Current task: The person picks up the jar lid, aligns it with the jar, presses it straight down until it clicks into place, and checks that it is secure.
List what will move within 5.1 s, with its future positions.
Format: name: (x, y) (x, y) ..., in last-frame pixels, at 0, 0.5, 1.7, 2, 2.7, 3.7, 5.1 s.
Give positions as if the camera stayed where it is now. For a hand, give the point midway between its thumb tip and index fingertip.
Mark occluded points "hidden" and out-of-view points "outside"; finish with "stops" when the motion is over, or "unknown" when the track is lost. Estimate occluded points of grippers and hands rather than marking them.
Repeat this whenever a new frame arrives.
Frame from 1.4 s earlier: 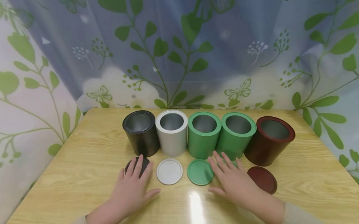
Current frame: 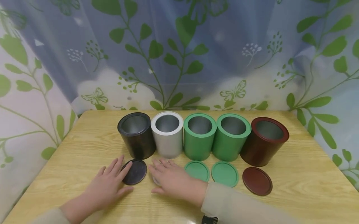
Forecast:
black round lid: (134, 172) (134, 172) (136, 173) (136, 173) (133, 170) (131, 160) (133, 141)
left hand: (136, 171) (135, 172) (140, 175) (140, 174) (139, 172) (138, 164) (138, 146)
right hand: (152, 174) (142, 175) (142, 174) (143, 173) (141, 170) (141, 162) (142, 144)

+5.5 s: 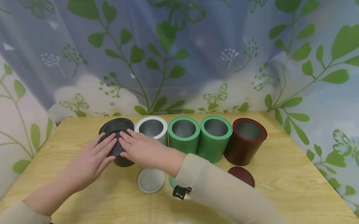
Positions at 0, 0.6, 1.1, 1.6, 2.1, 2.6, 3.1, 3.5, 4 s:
black round lid: (114, 144) (116, 139) (116, 134) (115, 131) stops
left hand: (120, 147) (121, 142) (120, 138) (119, 134) (120, 133) unknown
right hand: (124, 146) (125, 141) (123, 136) unknown

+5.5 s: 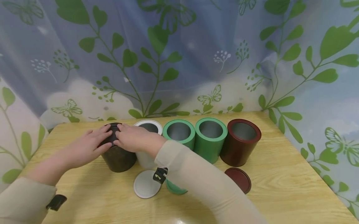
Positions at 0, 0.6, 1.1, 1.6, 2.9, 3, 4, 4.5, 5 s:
left hand: (117, 137) (118, 137) (116, 136) (113, 138) (105, 148) (105, 149) (115, 157) (127, 168) (139, 176)
right hand: (118, 137) (118, 137) (117, 137) (118, 137) (122, 141) (122, 141) (129, 149) (135, 158) (151, 170)

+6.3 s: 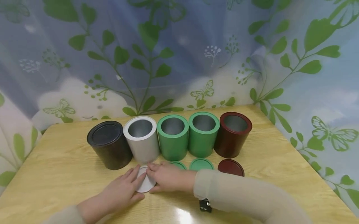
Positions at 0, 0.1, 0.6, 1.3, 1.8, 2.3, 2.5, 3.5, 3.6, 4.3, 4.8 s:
white round lid: (144, 179) (144, 179) (144, 179) (143, 175) (141, 168) (139, 159) (138, 156) (141, 140) (140, 139) (140, 131) (140, 129)
left hand: (147, 180) (147, 180) (146, 179) (145, 175) (143, 170) (141, 162) (141, 159) (144, 145) (144, 144) (142, 136) (142, 133)
right hand: (150, 177) (150, 177) (148, 177) (148, 172) (148, 167) (146, 159) (145, 157) (146, 142) (146, 141) (144, 134) (143, 131)

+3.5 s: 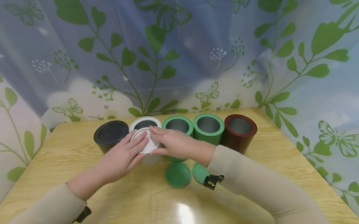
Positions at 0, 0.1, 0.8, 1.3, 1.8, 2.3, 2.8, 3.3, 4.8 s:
white round lid: (146, 140) (146, 139) (146, 131) (145, 129) stops
left hand: (149, 145) (149, 144) (147, 136) (147, 133) (146, 130) stops
right hand: (151, 142) (151, 142) (149, 135) (149, 131) (147, 130) (148, 130) (148, 130) (149, 131) (149, 129)

